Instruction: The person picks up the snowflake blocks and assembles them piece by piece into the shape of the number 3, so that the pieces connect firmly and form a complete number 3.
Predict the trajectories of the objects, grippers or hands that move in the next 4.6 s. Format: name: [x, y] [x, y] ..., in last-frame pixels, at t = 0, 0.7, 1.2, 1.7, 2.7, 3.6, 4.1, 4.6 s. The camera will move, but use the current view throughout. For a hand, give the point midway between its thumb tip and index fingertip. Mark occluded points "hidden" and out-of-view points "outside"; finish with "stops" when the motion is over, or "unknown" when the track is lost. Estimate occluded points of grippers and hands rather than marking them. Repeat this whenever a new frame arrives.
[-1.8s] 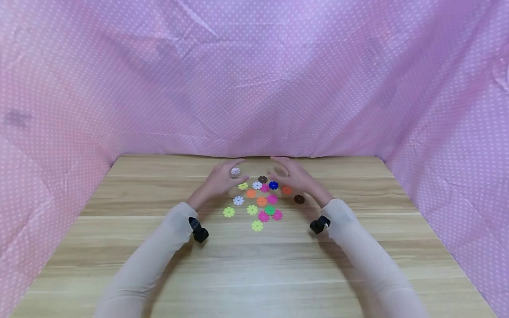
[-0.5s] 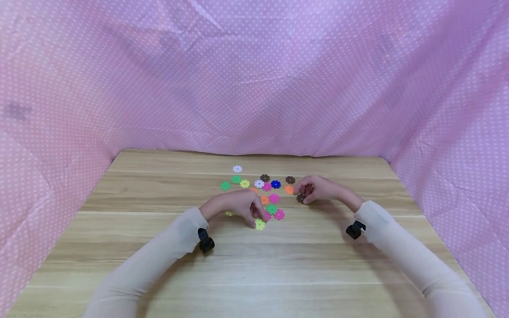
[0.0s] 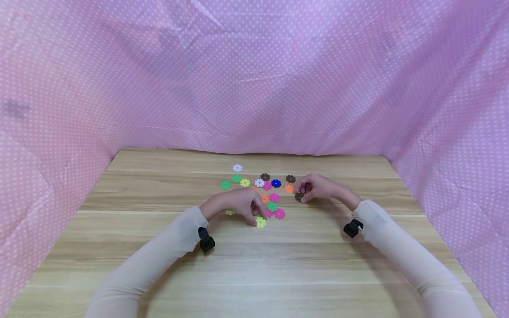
yellow snowflake block: [261, 223] [261, 219] [264, 191] [260, 165] [252, 154] [254, 158] stops
brown snowflake block: [300, 197] [296, 195] [289, 180] [277, 164] [262, 154] stops
left hand: [259, 225] [259, 222] [263, 191] [256, 164] [248, 153] [250, 156] stops
right hand: [298, 199] [295, 196] [287, 180] [277, 163] [264, 155] [262, 159] stops

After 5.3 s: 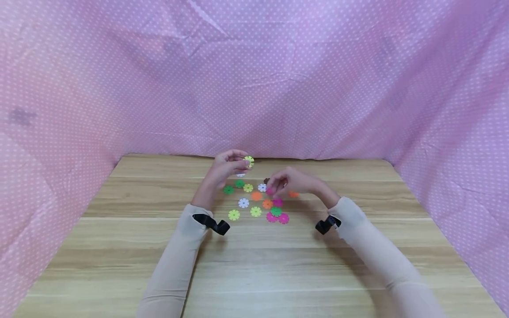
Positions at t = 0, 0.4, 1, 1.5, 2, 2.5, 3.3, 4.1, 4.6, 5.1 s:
green snowflake block: [276, 212] [276, 212] [276, 208] [276, 193] [272, 164] [270, 162] [268, 165] stops
right hand: [269, 195] [274, 212] [273, 212] [273, 194] [269, 163] [270, 160] [268, 163] stops

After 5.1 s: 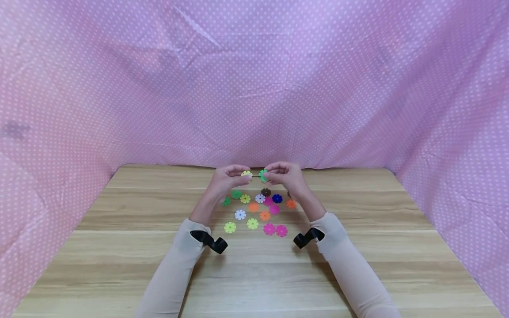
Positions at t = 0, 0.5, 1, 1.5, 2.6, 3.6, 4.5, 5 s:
yellow snowflake block: [247, 176] [246, 173] [249, 172] [247, 178] [241, 181] [241, 185] stops
pink snowflake block: [281, 231] [281, 231] [281, 231] [281, 231] [281, 231] [277, 217] [267, 171] [263, 170]
right hand: [263, 173] [264, 170] [265, 169] [261, 173] [275, 227] [276, 218] [266, 172] [262, 171]

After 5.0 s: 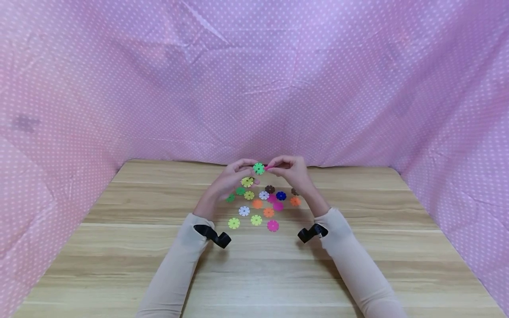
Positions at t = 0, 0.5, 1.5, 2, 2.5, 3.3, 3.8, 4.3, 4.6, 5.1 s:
yellow snowflake block: [247, 182] [246, 183] [248, 185] [243, 186] [237, 180] stops
green snowflake block: [258, 169] [257, 169] [259, 171] [255, 172] [248, 167] [250, 168] [252, 168] [253, 170] [253, 169] [250, 166]
pink snowflake block: [268, 167] [266, 168] [267, 171] [263, 172] [255, 168] [258, 170] [260, 173] [261, 174] [261, 173] [259, 168]
pink snowflake block: [273, 226] [273, 226] [273, 226] [273, 226] [273, 226] [273, 226] [273, 226] [274, 211] [275, 189] [272, 168]
right hand: [267, 168] [265, 170] [265, 172] [260, 174] [262, 184] [271, 225] [271, 227] [273, 211] [273, 188] [271, 166]

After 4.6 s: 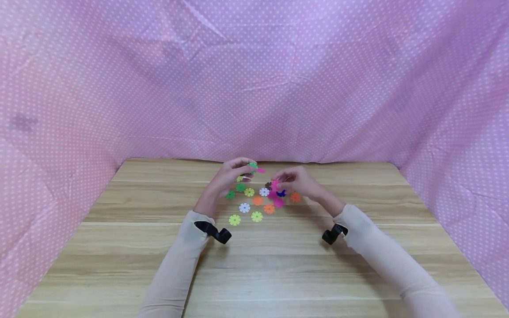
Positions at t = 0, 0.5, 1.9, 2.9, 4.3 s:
pink snowflake block: [275, 185] [271, 165] [266, 163] stops
right hand: [273, 185] [271, 163] [264, 161] [265, 160] [269, 169]

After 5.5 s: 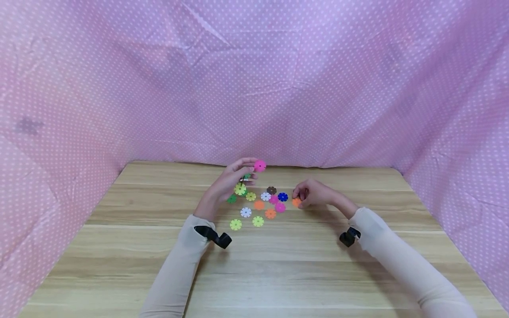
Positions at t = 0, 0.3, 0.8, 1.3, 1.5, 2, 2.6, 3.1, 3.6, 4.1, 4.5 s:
yellow snowflake block: [240, 189] [241, 190] [242, 190] [243, 190] [243, 190] [245, 192] [246, 202] stops
brown snowflake block: [243, 182] [243, 183] [243, 183] [244, 183] [245, 183] [246, 185] [247, 195] stops
green snowflake block: [247, 177] [246, 177] [246, 176] [246, 177] [248, 177] [249, 179] [247, 188] stops
orange snowflake block: [297, 202] [296, 202] [284, 174] [273, 165] [272, 166] [270, 167] [264, 172] stops
right hand: [296, 205] [297, 202] [282, 175] [273, 166] [272, 166] [270, 168] [264, 173] stops

